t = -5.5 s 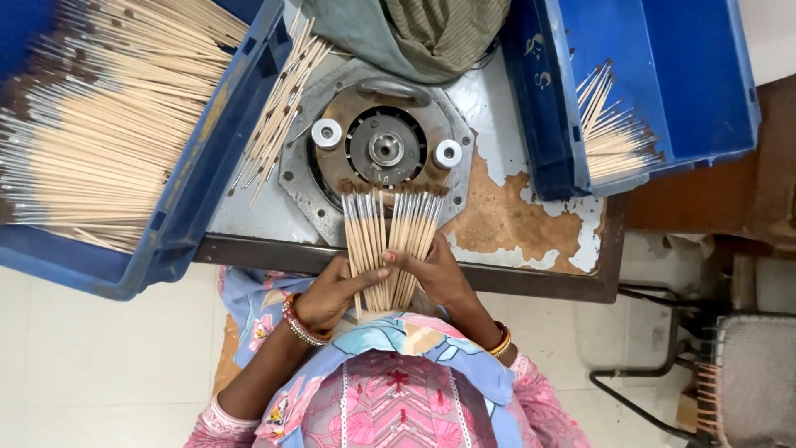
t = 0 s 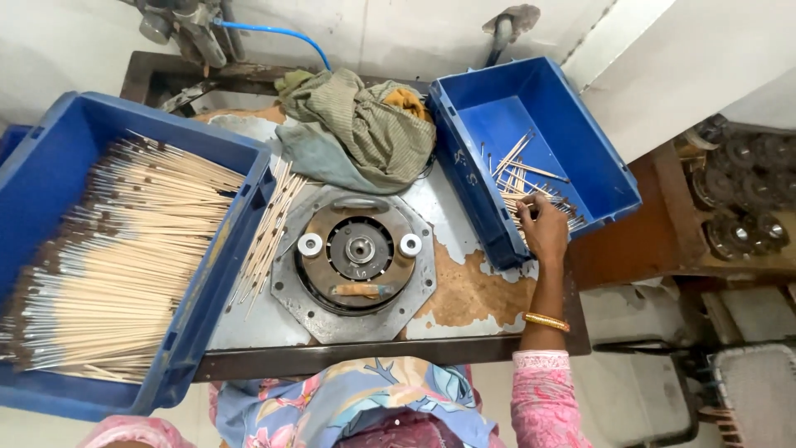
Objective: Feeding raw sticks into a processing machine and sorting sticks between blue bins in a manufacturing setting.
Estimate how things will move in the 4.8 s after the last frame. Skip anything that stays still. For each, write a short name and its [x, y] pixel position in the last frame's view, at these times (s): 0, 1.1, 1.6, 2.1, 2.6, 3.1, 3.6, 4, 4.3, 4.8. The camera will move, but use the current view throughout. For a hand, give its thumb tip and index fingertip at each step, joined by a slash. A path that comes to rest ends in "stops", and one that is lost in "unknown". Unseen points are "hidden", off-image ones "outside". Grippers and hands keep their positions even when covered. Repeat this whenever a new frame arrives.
bundle of wooden paintbrushes: hidden hidden hidden hidden hidden hidden [143, 306] [124, 285] [76, 287] [39, 286]

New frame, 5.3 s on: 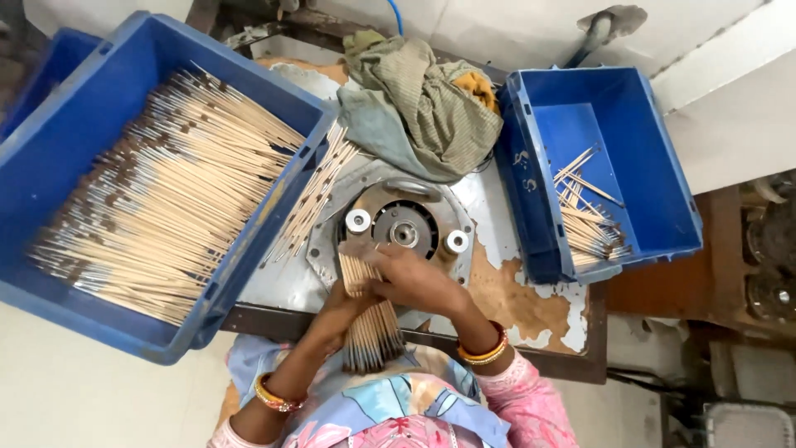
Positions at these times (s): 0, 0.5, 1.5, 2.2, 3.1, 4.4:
bundle of wooden paintbrushes: [368, 311] [367, 298] [337, 312] [338, 307] [338, 308] [345, 303]
small bunch of wooden paintbrushes: hidden hidden [421, 228] [417, 218] [413, 225] [403, 263]
left hand: [384, 293]/[384, 279] [388, 299]/[385, 280] [348, 296]/[345, 282] [351, 283]/[350, 277] [348, 282]/[349, 276] [366, 298]/[360, 279]
right hand: [370, 271]/[361, 239] [388, 279]/[397, 265] [411, 229]/[412, 229] [425, 228]/[428, 223] [429, 233]/[428, 224] [405, 259]/[403, 256]

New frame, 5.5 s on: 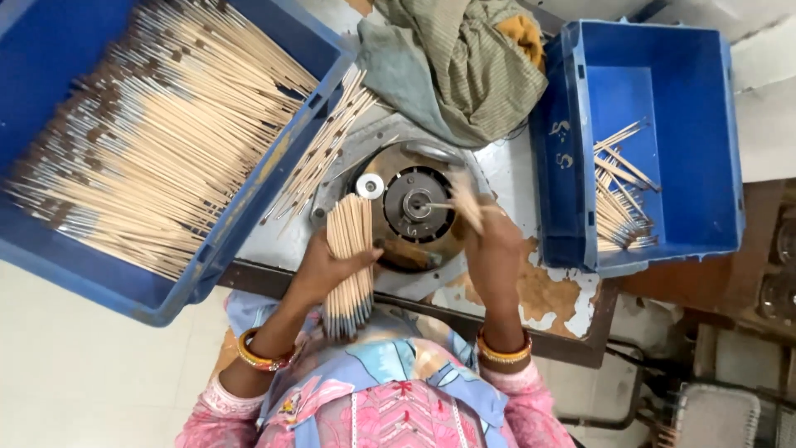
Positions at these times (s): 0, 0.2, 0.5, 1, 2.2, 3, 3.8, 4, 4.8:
bundle of wooden paintbrushes: [350, 265] [333, 283] [341, 280] [328, 284] [337, 268] [332, 274] [329, 278] [342, 269] [339, 269]
small bunch of wooden paintbrushes: [468, 207] [421, 203] [449, 220] [418, 201] [428, 204] [415, 204] [413, 205] [408, 224] [413, 217]
left hand: [376, 265]/[370, 251] [354, 265]/[350, 249] [363, 274]/[360, 259] [347, 253]/[349, 246] [355, 261]/[351, 246] [347, 264]/[344, 247] [341, 260]/[339, 245] [364, 264]/[354, 233] [362, 262]/[359, 242]
right hand: [450, 224]/[448, 215] [435, 216]/[433, 198] [420, 229]/[415, 219] [437, 214]/[435, 198] [427, 221]/[425, 209] [428, 217]/[423, 204] [424, 215]/[422, 201] [407, 239]/[403, 223] [407, 236]/[403, 224]

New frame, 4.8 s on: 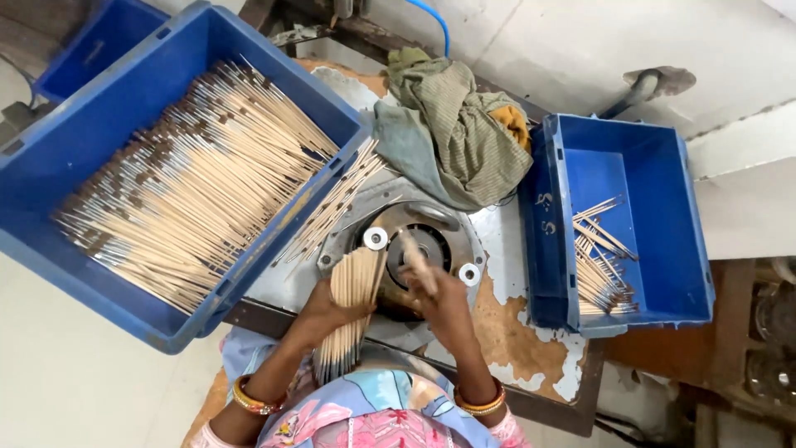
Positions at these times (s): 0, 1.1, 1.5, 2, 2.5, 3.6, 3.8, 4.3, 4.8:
small bunch of wooden paintbrushes: [419, 266] [468, 255] [421, 253] [442, 244] [427, 261] [418, 281] [420, 249] [414, 275] [419, 250]
left hand: [370, 305]/[367, 287] [375, 298]/[370, 285] [354, 299]/[352, 287] [374, 297]/[366, 283] [364, 305]/[361, 290] [377, 314]/[379, 291] [372, 299]/[370, 286] [376, 313]/[372, 287] [361, 292]/[357, 281]
right hand: [413, 283]/[410, 272] [442, 278]/[438, 262] [432, 264]/[432, 247] [441, 269]/[444, 259] [421, 280]/[421, 263] [417, 292]/[425, 282] [441, 268]/[439, 254] [411, 289]/[411, 272] [435, 267]/[434, 248]

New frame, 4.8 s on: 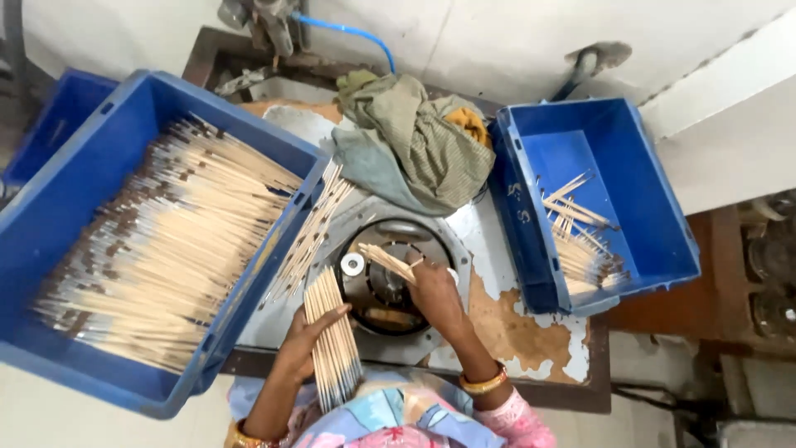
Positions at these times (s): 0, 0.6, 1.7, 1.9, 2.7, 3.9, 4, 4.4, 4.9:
small bunch of wooden paintbrushes: [393, 264] [429, 274] [392, 268] [393, 270] [419, 286] [388, 272] [391, 268] [365, 307] [395, 260]
left hand: [344, 317]/[339, 306] [362, 334]/[358, 315] [347, 317]/[343, 308] [346, 330]/[344, 319] [364, 330]/[359, 305] [352, 327]/[348, 309] [344, 331]/[342, 319] [357, 339]/[359, 320] [345, 315]/[348, 308]
right hand: [413, 277]/[407, 259] [412, 300]/[411, 287] [413, 277]/[409, 256] [407, 278]/[405, 262] [407, 306]/[412, 295] [418, 277]/[413, 257] [413, 281]/[408, 261] [377, 314]/[379, 301] [413, 278]/[411, 258]

